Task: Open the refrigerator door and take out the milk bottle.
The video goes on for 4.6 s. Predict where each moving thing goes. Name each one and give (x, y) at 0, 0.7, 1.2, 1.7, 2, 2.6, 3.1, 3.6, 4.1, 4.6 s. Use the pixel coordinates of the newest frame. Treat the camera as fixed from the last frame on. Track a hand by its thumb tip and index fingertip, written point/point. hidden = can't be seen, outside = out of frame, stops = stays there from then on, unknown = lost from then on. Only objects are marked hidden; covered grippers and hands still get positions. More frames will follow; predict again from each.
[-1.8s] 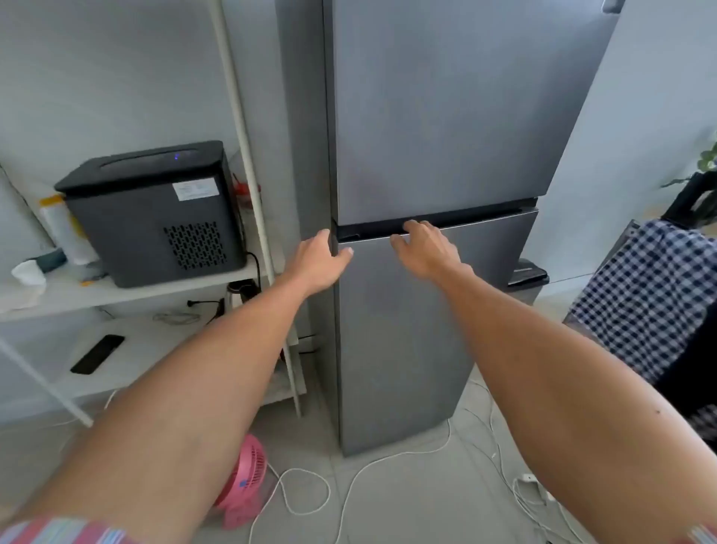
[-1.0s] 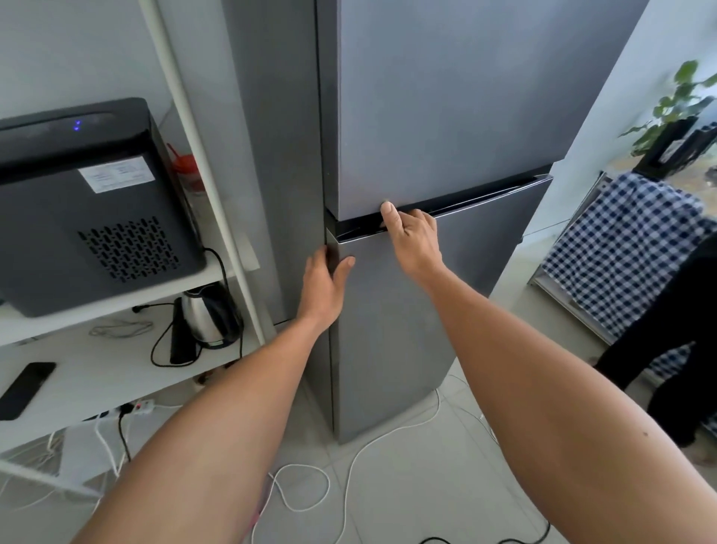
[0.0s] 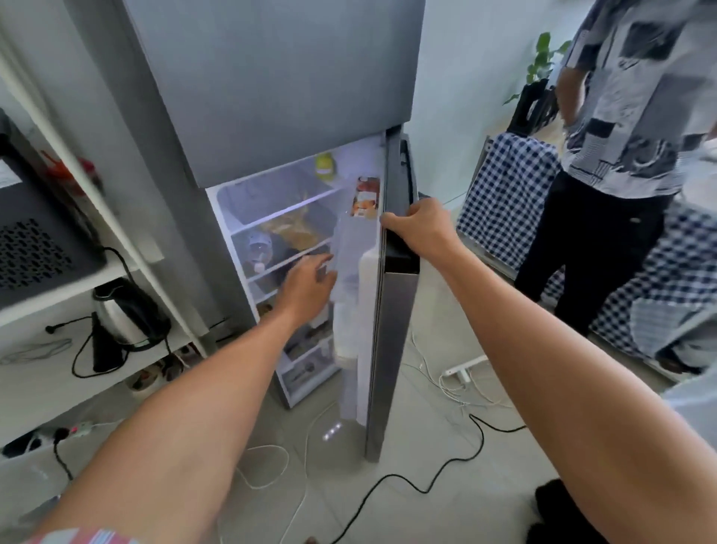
gray lower refrigerator door: (381, 297) (451, 276) (436, 255) (427, 255) (426, 260) (436, 307) (332, 324) (264, 286) (275, 252) (269, 268)
white plastic milk bottle: hidden (458, 328) (451, 324) (421, 321) (408, 316) (361, 324) (255, 309) (183, 285) (172, 259) (181, 258)
blue bottle cap: hidden hidden (457, 285) (400, 295) (380, 284) (354, 261) (254, 243) (176, 224) (157, 201) (167, 197)
left hand: (335, 272)/(336, 259) (476, 289)/(475, 283) (444, 306)/(445, 312) (398, 286)/(411, 312) (376, 275)/(392, 302) (331, 267)/(341, 295) (234, 255)/(238, 287) (161, 238)/(160, 268) (144, 220)/(146, 247) (153, 219)/(148, 246)
right hand: (384, 217)/(410, 228) (563, 225)/(562, 230) (545, 226)/(553, 233) (526, 228)/(532, 237) (527, 229)/(532, 237) (472, 248)/(482, 253) (336, 249)/(362, 246) (253, 242)/(257, 229) (245, 230)/(230, 194) (241, 238)/(238, 229)

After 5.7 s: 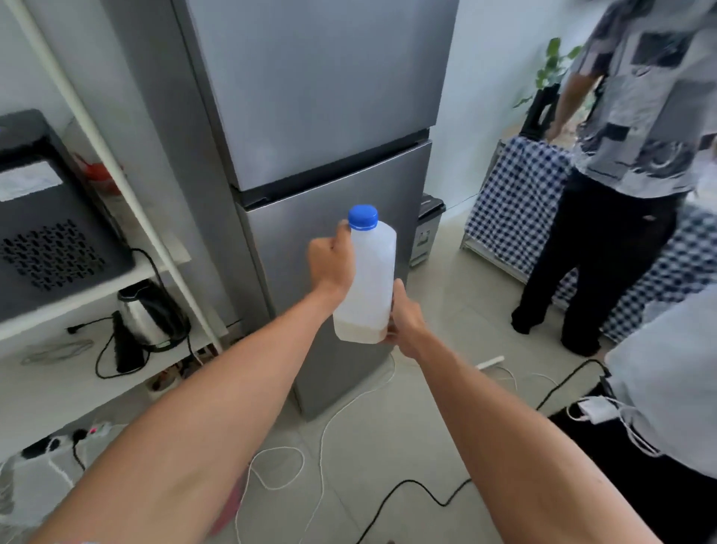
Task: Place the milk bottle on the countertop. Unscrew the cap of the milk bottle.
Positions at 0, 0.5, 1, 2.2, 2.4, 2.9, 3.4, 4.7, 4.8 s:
white plastic milk bottle: (365, 278) (534, 365) outside hidden hidden hidden hidden hidden hidden
blue bottle cap: (363, 216) (581, 300) outside hidden hidden hidden hidden hidden hidden
left hand: (348, 221)/(345, 259) (550, 297)/(520, 340) outside unknown
right hand: (394, 285)/(374, 306) (570, 390)/(525, 396) outside unknown

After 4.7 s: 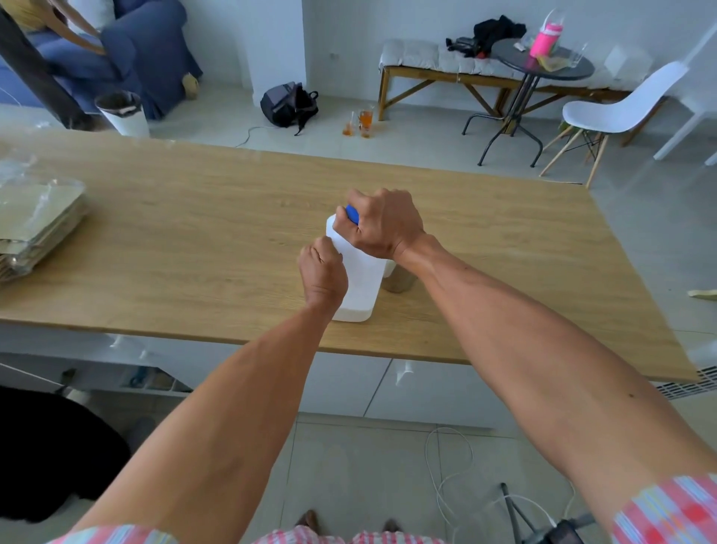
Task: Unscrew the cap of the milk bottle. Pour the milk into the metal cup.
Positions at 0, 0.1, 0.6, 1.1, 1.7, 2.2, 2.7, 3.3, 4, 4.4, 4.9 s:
white plastic milk bottle: (356, 269) (356, 268) (356, 268) (354, 266) (354, 265) (354, 264) (353, 264) (354, 265) (338, 287) (341, 294) (344, 288)
blue bottle cap: (354, 213) (353, 212) (354, 212) (354, 208) (408, 243) (398, 310) stops
left hand: (327, 245)/(328, 261) (326, 246)/(327, 262) (325, 244)/(329, 262) (319, 244)/(327, 260) (325, 246)/(327, 261) (322, 247)/(328, 262) (324, 246)/(323, 261) (328, 227)/(322, 264) (363, 223)/(351, 245) (369, 231)/(357, 249) (377, 229)/(363, 246)
right hand: (344, 204)/(364, 217) (341, 204)/(362, 216) (343, 213)/(365, 212) (333, 217)/(366, 203) (393, 245)/(416, 231) (386, 317)/(395, 302) (444, 268)/(445, 260) (422, 277)/(416, 281) stops

